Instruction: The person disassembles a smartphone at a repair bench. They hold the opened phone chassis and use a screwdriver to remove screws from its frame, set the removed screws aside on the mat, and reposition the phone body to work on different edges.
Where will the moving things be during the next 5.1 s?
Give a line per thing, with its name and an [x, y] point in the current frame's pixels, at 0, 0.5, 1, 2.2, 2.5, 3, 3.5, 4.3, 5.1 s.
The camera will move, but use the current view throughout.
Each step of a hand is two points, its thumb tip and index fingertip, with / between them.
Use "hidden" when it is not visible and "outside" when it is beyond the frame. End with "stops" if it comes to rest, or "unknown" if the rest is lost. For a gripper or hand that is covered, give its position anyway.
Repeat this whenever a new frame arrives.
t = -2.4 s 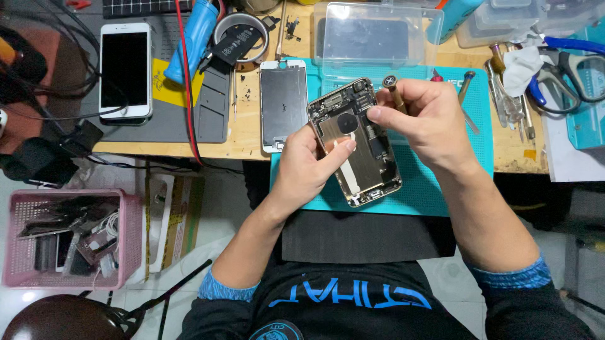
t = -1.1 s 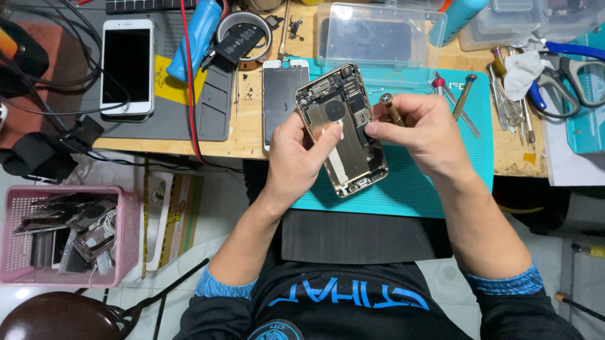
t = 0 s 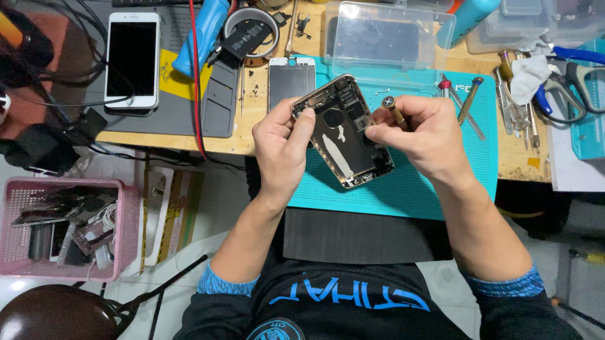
opened gold phone chassis: [342, 132] [341, 132] [340, 123] [333, 115] [333, 111] [326, 104] [330, 106] [328, 99] [341, 103]
brass precision screwdriver: [397, 114] [396, 114] [396, 104] [390, 105] [393, 100] [406, 110] [399, 106] [392, 105] [389, 106]
left hand: [310, 113]/[318, 102] [309, 112]/[317, 103] [351, 128]/[349, 127] [344, 122]/[347, 115] [345, 118]/[349, 114] [338, 116]/[345, 110] [343, 120]/[350, 116] [350, 121]/[353, 113] [350, 117]/[351, 99]
right hand: [371, 131]/[378, 126] [371, 131]/[377, 126] [372, 122]/[375, 114] [369, 121]/[370, 113] [378, 106]/[370, 104] [377, 126]/[375, 107] [377, 120]/[377, 111] [370, 119]/[371, 115] [366, 131]/[373, 124]

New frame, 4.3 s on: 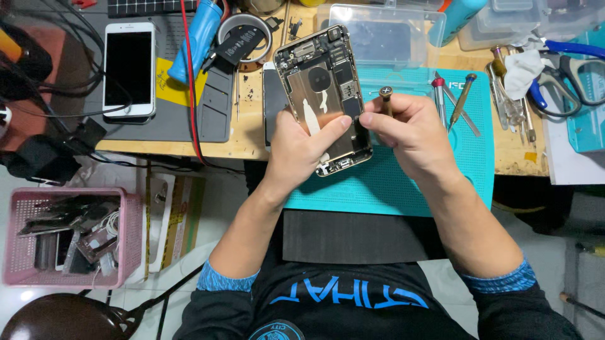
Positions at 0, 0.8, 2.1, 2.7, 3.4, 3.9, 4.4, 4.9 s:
opened gold phone chassis: [323, 101] [336, 105] [275, 96] [262, 94] [310, 102] [313, 104] [305, 99] [305, 101]
brass precision screwdriver: [387, 105] [384, 106] [411, 82] [375, 118] [424, 79] [411, 86] [393, 101] [371, 108]
small metal bracket: hidden hidden [357, 131] [368, 119] [385, 99] [368, 93] [355, 99] [343, 104]
left hand: [345, 122]/[349, 113] [345, 118]/[346, 100] [256, 93]/[256, 79] [240, 97]/[239, 80] [291, 100]/[297, 88] [293, 104]/[301, 94] [287, 102]/[296, 94] [292, 107]/[300, 103]
right hand: [365, 119]/[367, 115] [363, 131]/[369, 124] [392, 100]/[392, 87] [366, 135]/[366, 120] [392, 97]/[391, 87] [380, 97]/[373, 79] [368, 109]/[368, 92] [349, 111]/[355, 101]

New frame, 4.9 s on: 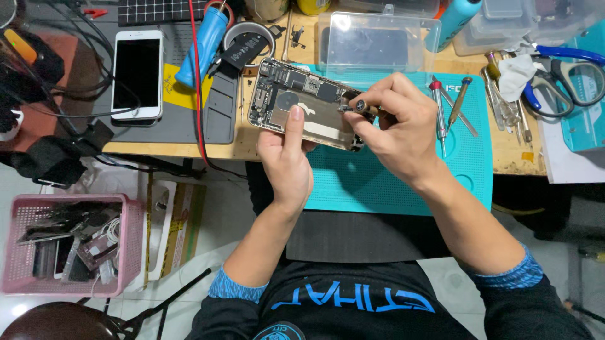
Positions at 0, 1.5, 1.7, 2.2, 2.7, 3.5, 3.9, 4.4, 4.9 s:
brass precision screwdriver: [372, 110] [374, 143] [365, 147] [375, 142] [385, 128] [414, 88] [409, 104] [375, 131] [364, 153]
small metal bracket: [344, 108] [343, 115] [340, 120] [342, 113] [346, 113] [373, 92] [363, 105] [343, 114] [338, 125]
left hand: [294, 111]/[302, 107] [284, 108]/[295, 103] [301, 105]/[299, 94] [325, 110]/[317, 97] [326, 112]/[316, 92] [326, 112]/[316, 94] [333, 117]/[325, 98] [336, 125]/[327, 104] [321, 123]/[320, 116]
right hand: [350, 115]/[355, 105] [350, 122]/[356, 115] [345, 124]/[350, 119] [350, 125]/[358, 114] [354, 123]/[362, 112] [390, 99]/[385, 102] [371, 108]/[372, 102] [355, 127]/[356, 118] [347, 133]/[348, 126]

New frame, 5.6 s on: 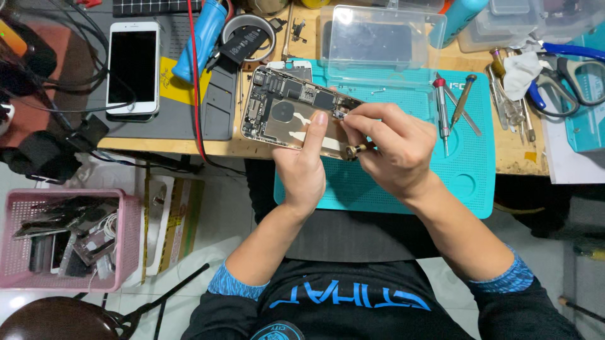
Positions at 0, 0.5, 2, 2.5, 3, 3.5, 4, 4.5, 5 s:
brass precision screwdriver: [363, 147] [359, 147] [353, 147] [351, 143] [392, 116] [387, 131] [380, 139] [373, 142] [375, 135]
small metal bracket: [339, 114] [340, 113] [336, 112] [334, 112] [344, 120] [348, 132] [345, 127] stops
left hand: [320, 120]/[316, 113] [319, 117]/[311, 109] [313, 119]/[306, 106] [327, 120]/[313, 98] [329, 126]/[325, 111] [335, 142]/[329, 124] [332, 139]/[330, 121] [329, 134]/[323, 116] [330, 135]/[321, 121]
right hand: [351, 126]/[350, 118] [357, 127]/[352, 117] [343, 122]/[349, 120] [347, 128]/[343, 117] [363, 111]/[362, 99] [358, 137]/[355, 128] [356, 132]/[362, 118] [351, 130]/[354, 126] [351, 127]/[356, 118]

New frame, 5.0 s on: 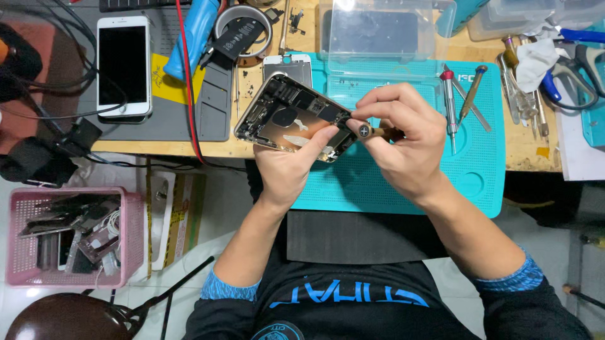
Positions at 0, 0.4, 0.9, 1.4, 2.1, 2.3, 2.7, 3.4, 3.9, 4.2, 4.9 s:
opened gold phone chassis: [297, 117] [303, 120] [309, 117] [312, 117] [309, 108] [309, 107] [307, 104] [307, 109] [313, 110] [308, 108] [297, 104]
brass precision screwdriver: [378, 132] [373, 136] [381, 128] [380, 133] [377, 137] [376, 130] [376, 141] [371, 149] [371, 151] [380, 146] [379, 132]
small metal bracket: [344, 120] [345, 122] [352, 124] [352, 128] [347, 121] [345, 120] [351, 123] [349, 121] [354, 122] [357, 122] [344, 114]
left hand: [332, 132]/[322, 118] [336, 134]/[326, 119] [337, 138]/[346, 106] [343, 138]/[347, 107] [338, 125]/[335, 112] [334, 126]/[330, 108] [336, 128]/[331, 108] [336, 134]/[334, 111] [343, 130]/[338, 82] [339, 128]/[347, 102] [311, 108]/[308, 75]
right hand: [353, 123]/[358, 114] [375, 129]/[357, 116] [366, 122]/[361, 118] [365, 125]/[362, 122] [369, 127]/[358, 118] [361, 128]/[355, 119] [376, 129]/[365, 124] [369, 133]/[364, 131] [367, 130]/[363, 129] [375, 133]/[367, 127] [357, 128]/[354, 110]

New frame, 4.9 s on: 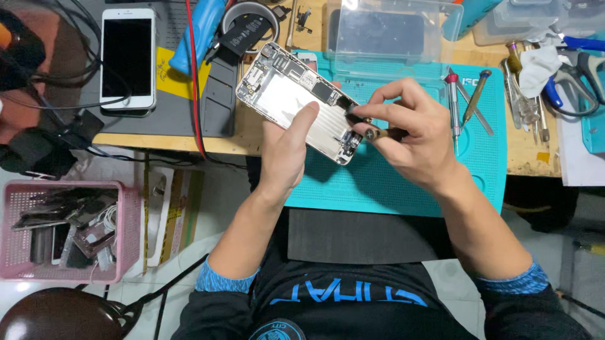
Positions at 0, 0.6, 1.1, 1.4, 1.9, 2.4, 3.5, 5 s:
opened gold phone chassis: [301, 103] [299, 100] [304, 105] [309, 109] [318, 120] [333, 115] [333, 123] [322, 106]
brass precision screwdriver: [383, 133] [367, 132] [369, 128] [364, 125] [369, 122] [386, 111] [379, 112] [374, 112]
small metal bracket: [348, 113] [343, 119] [342, 113] [343, 106] [348, 101] [355, 99] [350, 104] [357, 97]
left hand: [315, 107]/[313, 74] [313, 107]/[306, 80] [317, 112]/[321, 112] [323, 115]/[326, 106] [352, 135]/[295, 71] [377, 144]/[295, 63] [389, 149]/[321, 88] [330, 123]/[333, 97]
right hand: [360, 128]/[358, 110] [366, 139]/[347, 118] [367, 128]/[353, 113] [362, 126]/[355, 106] [359, 121]/[356, 103] [374, 111]/[369, 102] [366, 118]/[364, 108] [369, 114]/[365, 99]

